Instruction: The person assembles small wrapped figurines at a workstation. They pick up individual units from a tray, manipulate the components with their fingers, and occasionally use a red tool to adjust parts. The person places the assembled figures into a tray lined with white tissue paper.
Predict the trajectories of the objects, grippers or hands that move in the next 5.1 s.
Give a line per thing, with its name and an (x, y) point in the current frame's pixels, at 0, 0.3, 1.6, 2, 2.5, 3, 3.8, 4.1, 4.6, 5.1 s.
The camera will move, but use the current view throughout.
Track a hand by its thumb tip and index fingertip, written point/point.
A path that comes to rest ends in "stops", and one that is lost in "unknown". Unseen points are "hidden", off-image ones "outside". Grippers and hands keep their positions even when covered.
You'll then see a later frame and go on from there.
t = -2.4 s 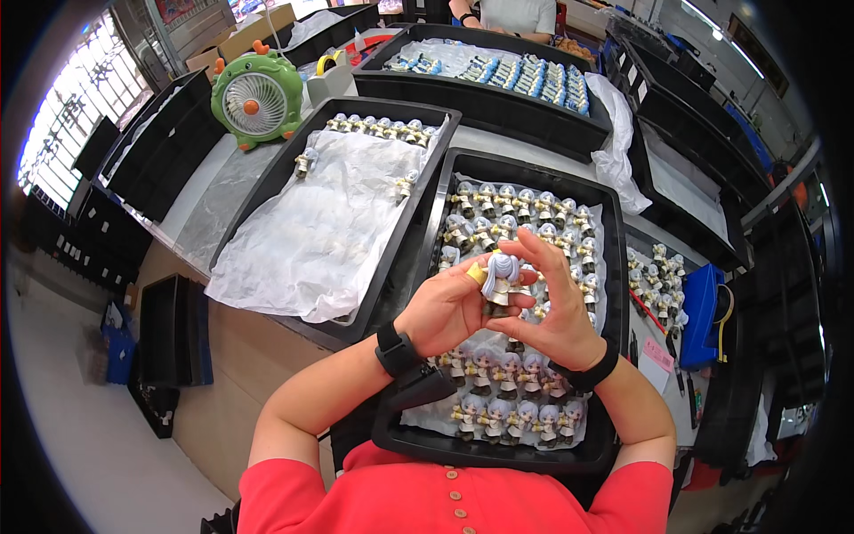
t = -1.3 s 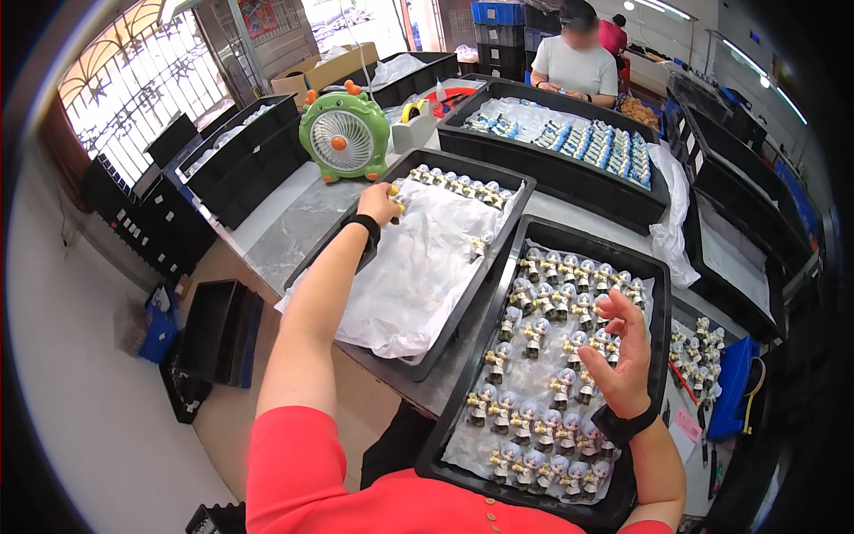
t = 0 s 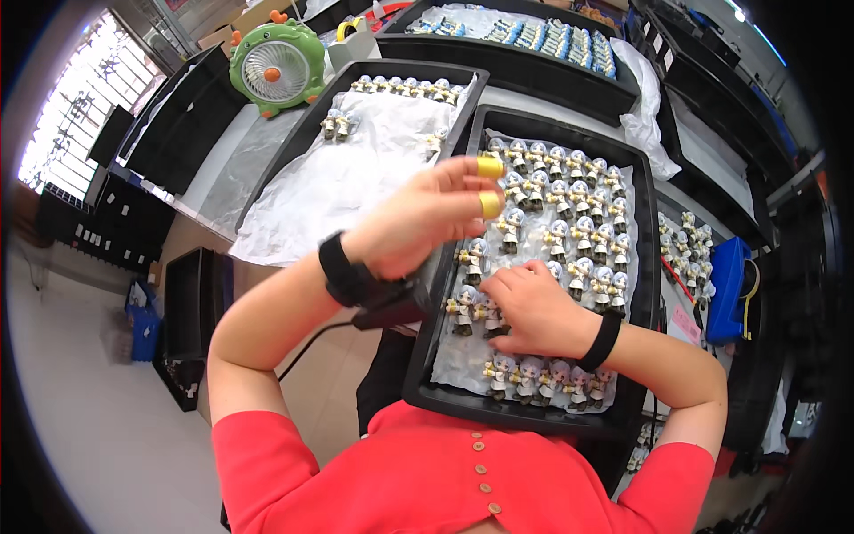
white-haired figurine: (494, 315) (527, 258) (598, 210) (594, 209) (589, 210) (588, 230) (586, 228) (585, 219) (590, 213) (431, 78)
left hand: (489, 191)/(499, 167) (504, 224)/(514, 194) (566, 202)/(573, 173) (557, 195)/(572, 176) (555, 196)/(570, 178) (553, 194)/(587, 203) (543, 186)/(589, 205) (546, 183)/(587, 198) (556, 188)/(592, 193) (432, 90)/(436, 65)
right hand: (496, 336)/(487, 290) (526, 298)/(541, 220) (569, 251)/(620, 167) (567, 254)/(618, 162) (563, 257)/(611, 161) (553, 267)/(599, 184) (548, 271)/(587, 199) (549, 272)/(587, 188) (559, 266)/(590, 187) (591, 240)/(613, 166)

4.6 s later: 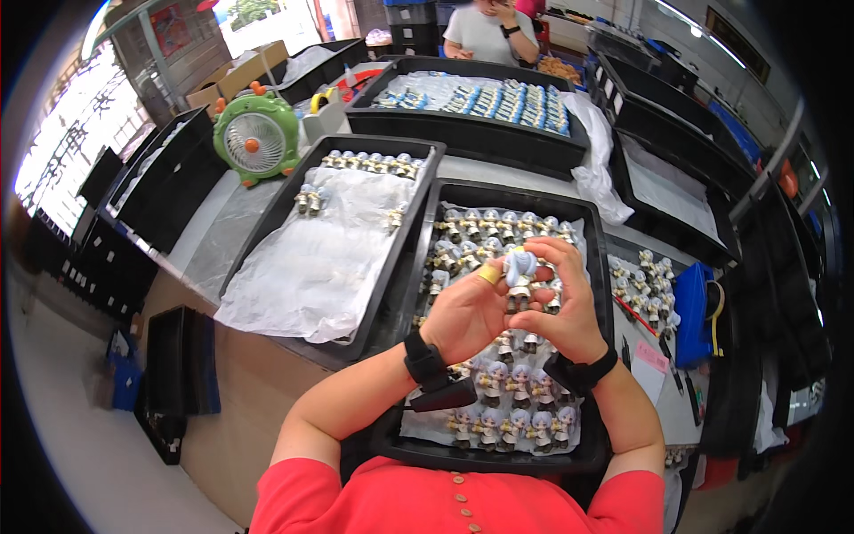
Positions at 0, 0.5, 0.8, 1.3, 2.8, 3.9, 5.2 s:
white-haired figurine: (519, 278) (388, 163) (334, 193) (331, 200) stops
white-haired figurine: hidden (467, 372) (467, 372) (467, 372) (494, 294) (500, 282) (522, 325)
slim black craft knife: (664, 347) (664, 347) (664, 347) (664, 347) (664, 347) (664, 347) (662, 314)
left hand: (497, 256)/(535, 255) (391, 171)/(396, 146) (337, 202)/(337, 184) (330, 204)/(334, 184) (493, 308)/(499, 263) (496, 292)/(501, 250) (525, 341)/(528, 293)
right hand: (505, 324)/(531, 251) (532, 299)/(554, 227) (535, 292)/(560, 224) (494, 336)/(497, 283) (490, 333)/(533, 247) (505, 321)/(522, 243) (657, 316)/(646, 307)

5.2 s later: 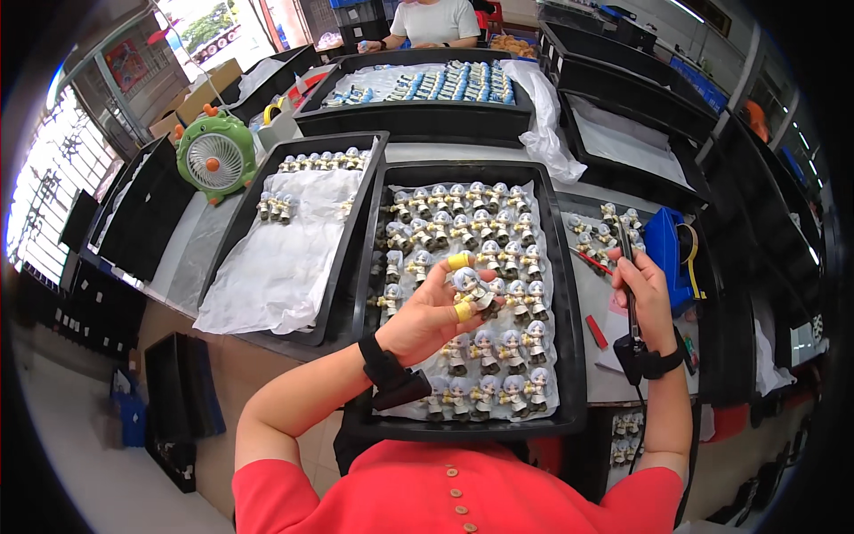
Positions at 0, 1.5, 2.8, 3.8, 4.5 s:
white-haired figurine: (474, 290) (448, 278) (447, 277) (451, 277) (457, 279)
slim black craft knife: (626, 260) (472, 292) (473, 290) (594, 233) (594, 271)
left hand: (474, 304)/(474, 257) (453, 295)/(451, 249) (453, 294)/(451, 249) (453, 291)/(455, 247) (454, 289)/(460, 249)
right hand: (620, 262)/(607, 256) (483, 306)/(463, 257) (481, 307)/(464, 258) (587, 232)/(588, 205) (587, 277)/(592, 259)

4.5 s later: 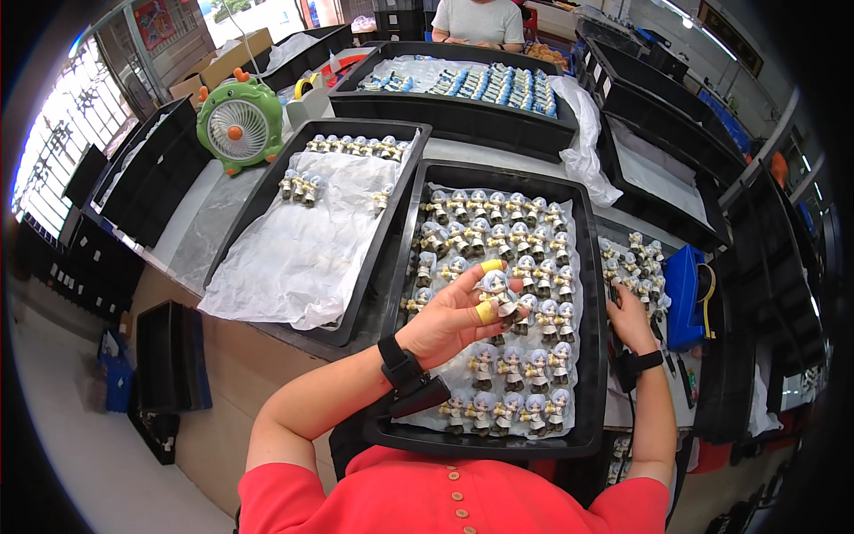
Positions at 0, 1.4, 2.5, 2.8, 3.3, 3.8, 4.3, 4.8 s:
slim black craft knife: (615, 296) (656, 330) stops
red-handled brush: (631, 297) (631, 297) (660, 276) (648, 288) (575, 297) (592, 277) (657, 253) (608, 291)
left hand: (496, 304)/(503, 262) (496, 312)/(505, 265) (499, 310)/(506, 265) (500, 307)/(506, 262) (499, 310)/(507, 267) (500, 309)/(507, 265) (496, 307)/(504, 260) (476, 275)/(506, 263)
right hand: (608, 302)/(614, 284) (664, 265)/(663, 267) (661, 277)/(665, 237) (628, 291)/(611, 271) (541, 300)/(539, 294) (562, 277)/(555, 280) (662, 238)/(639, 254) (639, 278)/(649, 257)

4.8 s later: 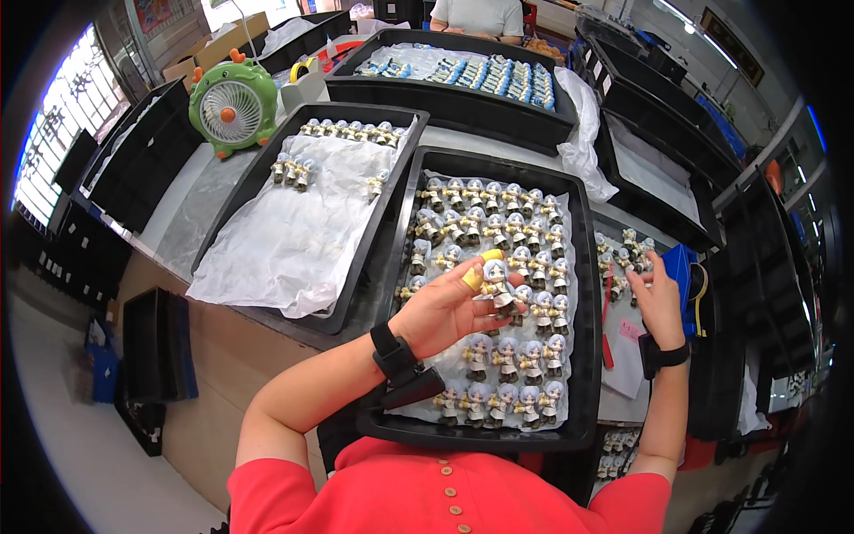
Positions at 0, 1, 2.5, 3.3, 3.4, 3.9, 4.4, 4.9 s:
white-haired figurine: (499, 286) (488, 279) (495, 268) (478, 270) (473, 258) (313, 158) (326, 172) (323, 178)
left hand: (475, 263)/(503, 252) (474, 266)/(491, 244) (470, 264)/(494, 248) (476, 252)/(491, 229) (473, 238)/(487, 216) (323, 168)/(317, 149) (334, 182)/(327, 164) (308, 184)/(302, 166)
right hand: (633, 273)/(643, 253) (475, 323)/(504, 229) (481, 330)/(504, 225) (494, 316)/(513, 231) (499, 308)/(519, 228) (511, 273)/(524, 222) (510, 273)/(516, 238) (510, 277)/(510, 250)

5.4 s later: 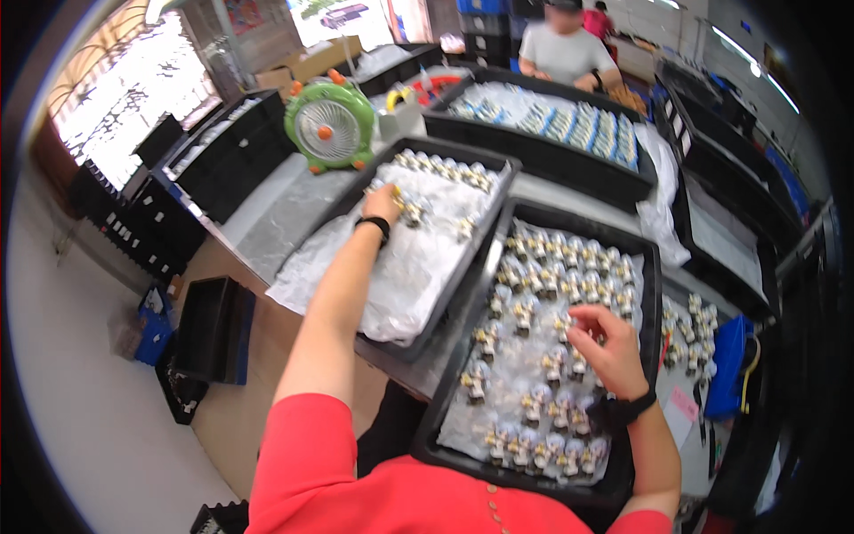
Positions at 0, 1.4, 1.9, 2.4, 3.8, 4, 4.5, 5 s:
white-haired figurine: (534, 403) (580, 331) (581, 320) (580, 321) (563, 328) (562, 327) (562, 325) (577, 315)
left hand: (399, 205)/(396, 192) (575, 357)/(584, 300) (585, 332)/(590, 285) (568, 317)/(582, 295) (547, 293)/(582, 307) (547, 292)/(582, 306) (549, 292)/(581, 302) (540, 288)/(568, 285)
right hand: (574, 335)/(575, 317) (585, 334)/(590, 311) (565, 373)/(607, 273) (563, 361)/(601, 275) (552, 366)/(576, 298) (552, 366)/(576, 300) (554, 363)/(580, 290) (572, 347)/(591, 289)

